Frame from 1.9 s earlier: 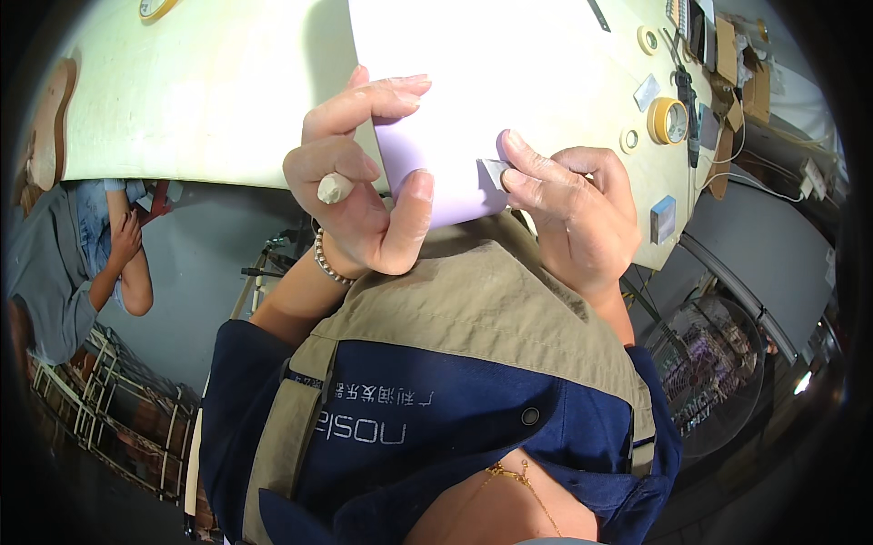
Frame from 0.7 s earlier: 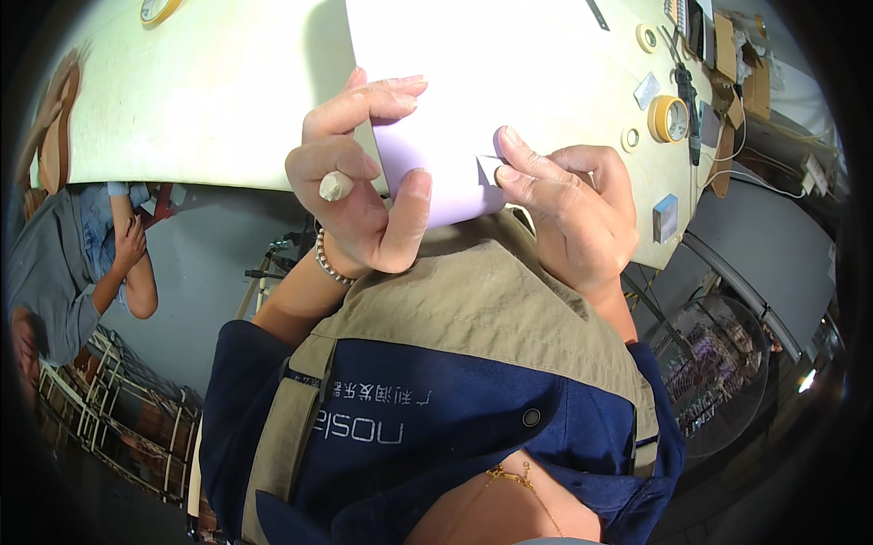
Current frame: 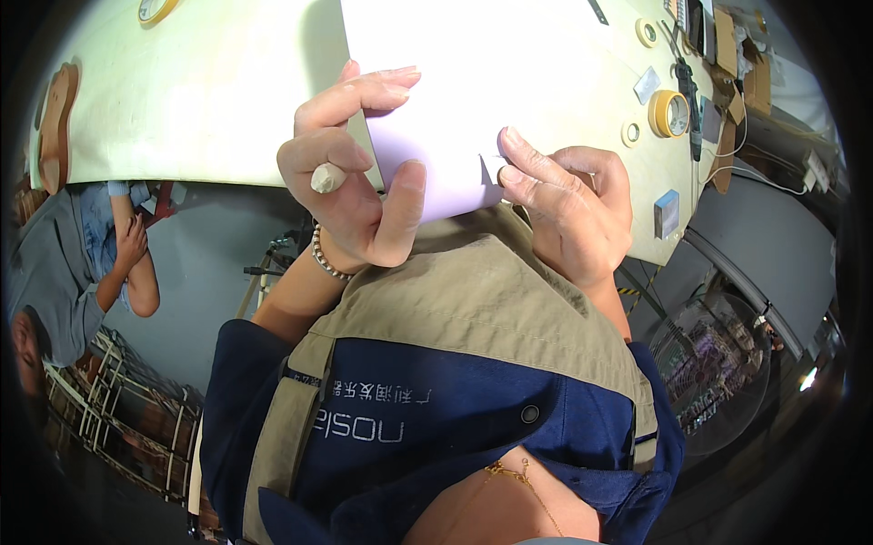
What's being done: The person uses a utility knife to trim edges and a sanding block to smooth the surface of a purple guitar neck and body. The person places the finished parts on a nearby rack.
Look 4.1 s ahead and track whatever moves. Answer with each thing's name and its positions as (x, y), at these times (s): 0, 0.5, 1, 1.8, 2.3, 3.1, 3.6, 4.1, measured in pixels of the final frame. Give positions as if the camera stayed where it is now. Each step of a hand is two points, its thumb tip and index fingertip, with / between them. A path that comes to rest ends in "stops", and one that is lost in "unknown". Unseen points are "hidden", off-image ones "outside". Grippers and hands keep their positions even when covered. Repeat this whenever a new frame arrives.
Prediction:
purple ukulele: (436, 112) (439, 110) (444, 107) (435, 116) hidden hidden (437, 110) (439, 94)
small metal scraper blade: (494, 169) (496, 170) (510, 168) (508, 150) (504, 165) (496, 165) (494, 163) (533, 166)
right hand: (504, 183)/(516, 171) (505, 188)/(521, 178) (523, 180)/(526, 166) (526, 153)/(521, 143) (518, 187)/(519, 161) (510, 185)/(514, 163) (507, 187)/(513, 166) (529, 193)/(537, 166)

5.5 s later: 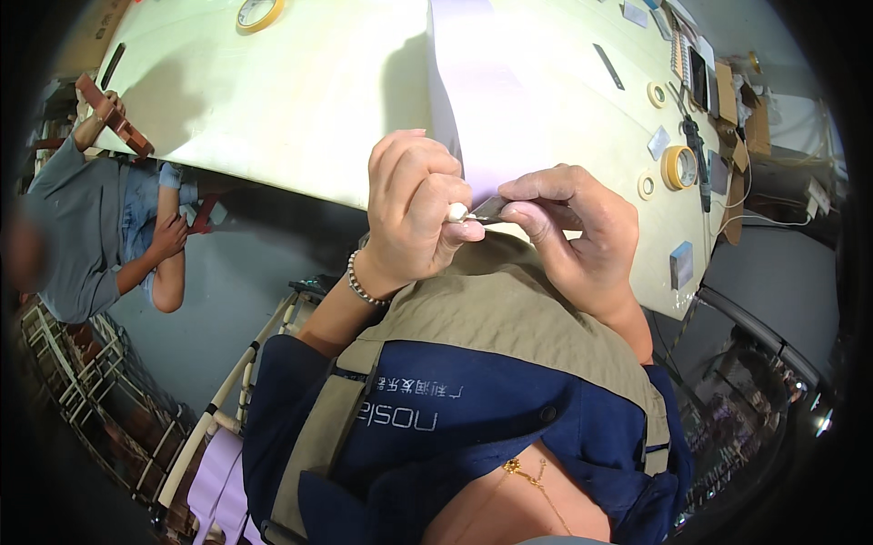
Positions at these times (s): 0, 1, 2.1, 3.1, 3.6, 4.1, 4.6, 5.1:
purple ukulele: (484, 106) (484, 106) (494, 125) (494, 123) (494, 128) (494, 132) (494, 135) (469, 124)
small metal scraper blade: (491, 210) (517, 180) (484, 189) (484, 188) (488, 180) (488, 186) (584, 188) (647, 194)
white putty stick: (457, 213) (417, 197) (426, 184) (429, 182) (428, 181) (427, 179) (426, 178) (329, 256)
left hand: (493, 235)/(459, 193) (473, 242)/(432, 183) (478, 198)/(447, 171) (477, 197)/(449, 169) unknown
right hand: (505, 205)/(513, 192) (541, 187)/(536, 170) (511, 215)/(507, 186) (511, 209)/(509, 183) (511, 205)/(509, 175) (511, 208)/(510, 180) (580, 194)/(581, 185) (656, 199)/(642, 193)

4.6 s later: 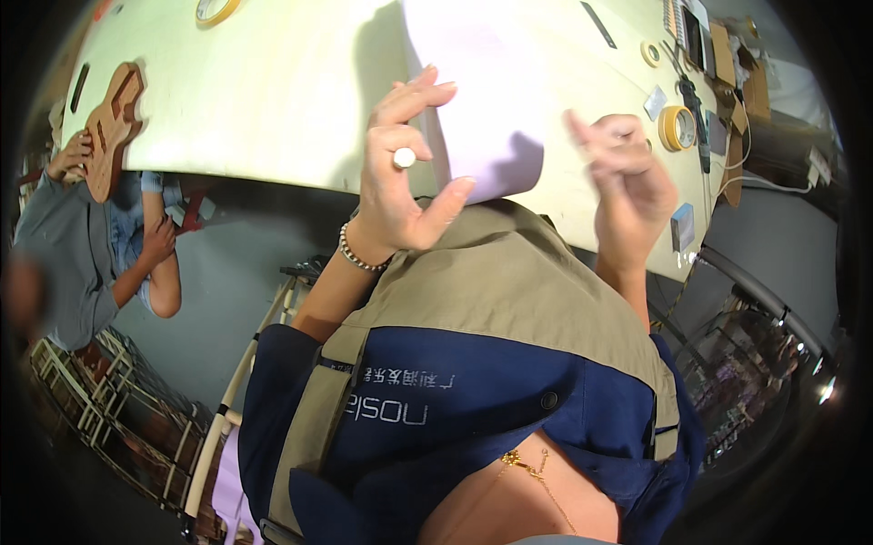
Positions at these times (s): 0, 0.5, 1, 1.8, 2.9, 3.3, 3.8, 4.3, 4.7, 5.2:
purple ukulele: (477, 102) (449, 92) (449, 92) (449, 92) (449, 92) (462, 89) (512, 100) (502, 76) (497, 59) (512, 71)
small metal scraper blade: (580, 155) (648, 158) (626, 173) (620, 234) (604, 179) (557, 233) (595, 207) (630, 181) (652, 166) (658, 160)
white putty stick: (404, 158) (297, 251) (350, 195) (581, 262) (577, 211) (507, 250) (546, 224) (584, 197) (608, 183) (609, 182)
left hand: (463, 175)/(422, 145) (315, 251)/(337, 222) (431, 156)/(366, 168) (599, 343)/(600, 242) outside outside outside outside (210, 21)/(247, 3) (202, 31)/(240, 15)
right hand: (578, 164)/(579, 155) (658, 163)/(643, 157) (637, 172)/(621, 170) (593, 274)/(599, 231) (604, 180)/(587, 169) (557, 238)/(538, 228) (592, 209)/(583, 194) (628, 185)/(613, 169) (649, 169)/(629, 154) (657, 162)/(635, 146)

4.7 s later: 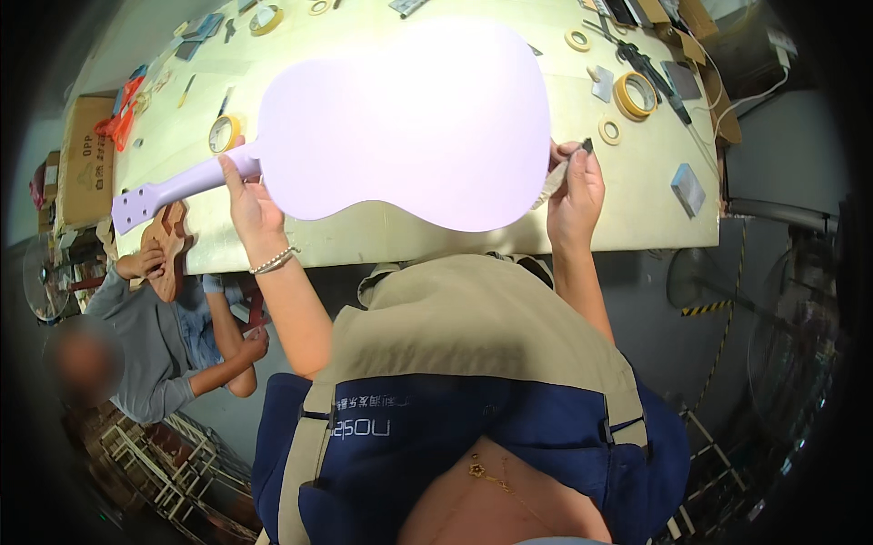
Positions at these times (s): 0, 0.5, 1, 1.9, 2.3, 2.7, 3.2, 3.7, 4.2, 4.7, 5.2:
purple ukulele: (402, 129) (412, 135) (417, 143) (425, 138) (425, 159) (427, 164) (420, 164) (460, 160) (442, 126) (331, 102) (346, 149)
small metal scraper blade: (587, 146) (583, 138) (584, 143) (587, 147) hidden hidden hidden (576, 145) (612, 131) stops
white putty stick: (554, 181) (547, 180) (554, 180) (562, 180) hidden hidden hidden hidden (610, 158) stops
left hand: (220, 160)/(243, 139) (218, 168)/(241, 149) (226, 170)/(244, 150) (220, 185)/(242, 140) (255, 172)/(233, 134) (240, 150)/(226, 130) (293, 135)/(206, 121) (180, 166)/(218, 111) (178, 166)/(222, 102) (183, 165)/(207, 128) (216, 162)/(248, 127)
right hand: (583, 150)/(560, 146) (581, 140)/(556, 136) (583, 147)/(564, 143) (587, 153)/(572, 143) (565, 158)/(549, 151) (554, 166)/(536, 162) (548, 173)/(530, 170) (567, 147)/(563, 142) (675, 133)/(677, 128) (538, 48)/(528, 48) (513, 70)/(504, 72)

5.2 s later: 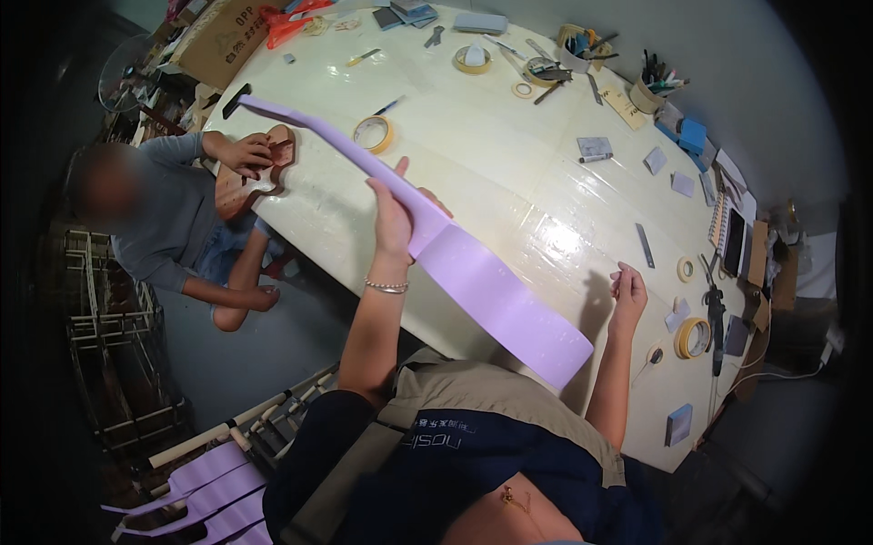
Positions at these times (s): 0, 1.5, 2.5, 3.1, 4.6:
purple ukulele: (491, 293) (557, 328) stops
left hand: (367, 180)/(408, 162) (461, 291)/(454, 306) (429, 388)/(439, 404) (489, 413)/(485, 425) (456, 389)/(450, 398)
right hand: (626, 270)/(618, 265) (650, 376)/(649, 366) (547, 425)/(542, 420) (510, 396)/(508, 396) (489, 287)/(491, 275)

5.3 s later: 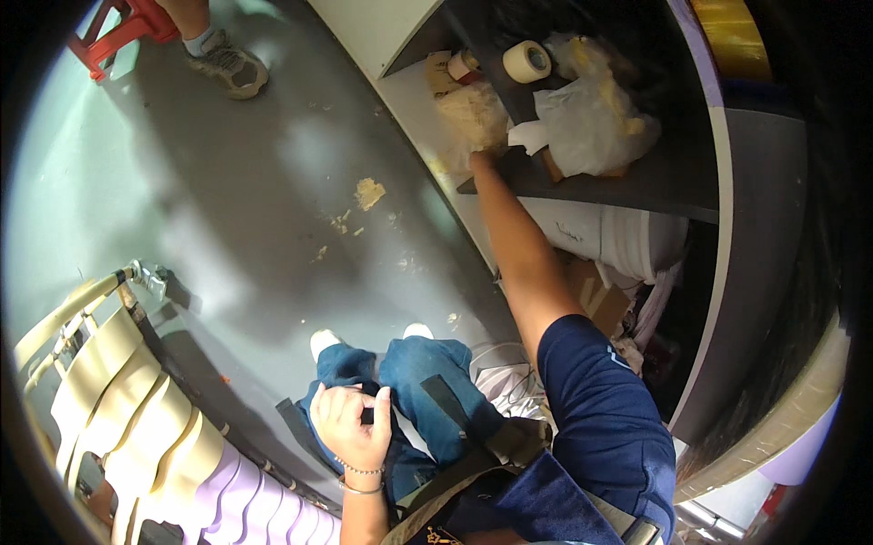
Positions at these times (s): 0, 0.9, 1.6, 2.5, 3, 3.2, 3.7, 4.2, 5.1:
purple ukulele: hidden hidden hidden hidden hidden hidden (799, 352) (789, 354) (729, 377)
left hand: (384, 392)/(374, 410) (390, 433)/(379, 442) unknown
right hand: (464, 158)/(471, 157) (553, 252)/(536, 229) unknown

